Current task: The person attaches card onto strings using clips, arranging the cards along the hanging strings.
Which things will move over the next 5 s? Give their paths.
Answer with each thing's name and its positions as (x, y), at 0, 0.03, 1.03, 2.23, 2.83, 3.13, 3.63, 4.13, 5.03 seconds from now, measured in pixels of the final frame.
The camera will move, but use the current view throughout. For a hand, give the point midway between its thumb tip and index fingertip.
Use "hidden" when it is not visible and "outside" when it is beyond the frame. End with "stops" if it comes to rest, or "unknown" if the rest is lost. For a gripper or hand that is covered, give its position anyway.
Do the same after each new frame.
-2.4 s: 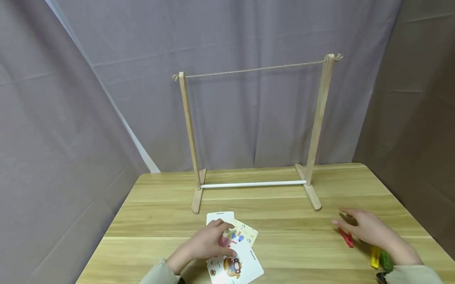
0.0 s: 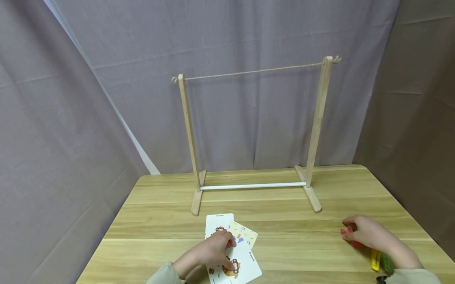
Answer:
white card with monkey picture: (234, 266) (234, 266) (232, 265) (231, 265) (231, 265) (231, 265) (231, 265) (227, 259) (215, 246)
red clip: (351, 237) (351, 237) (348, 223) stops
left hand: (241, 256) (241, 256) (240, 255) (240, 253) (241, 253) (241, 251) (239, 254) (234, 246) (221, 235)
right hand: (347, 228) (347, 228) (346, 220) stops

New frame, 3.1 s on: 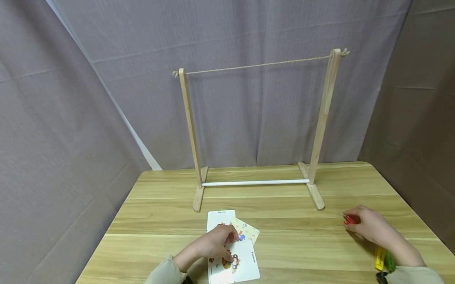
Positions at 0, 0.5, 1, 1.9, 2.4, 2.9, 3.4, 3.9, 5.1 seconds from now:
white card with monkey picture: (232, 263) (232, 263) (228, 256) (217, 243) (213, 241) stops
left hand: (242, 249) (241, 252) (236, 243) (223, 232) (219, 231) stops
right hand: (350, 218) (349, 219) (350, 217) (350, 217) (351, 217) (351, 217) (351, 216) (353, 213) (353, 206)

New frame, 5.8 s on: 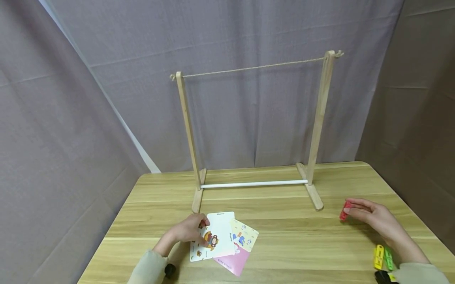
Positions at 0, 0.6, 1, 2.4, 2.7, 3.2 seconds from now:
white card with monkey picture: (212, 241) (213, 238) (213, 235) (214, 194) (216, 187) (217, 175)
left hand: (216, 234) (216, 230) (218, 228) (218, 191) (219, 186) (219, 177)

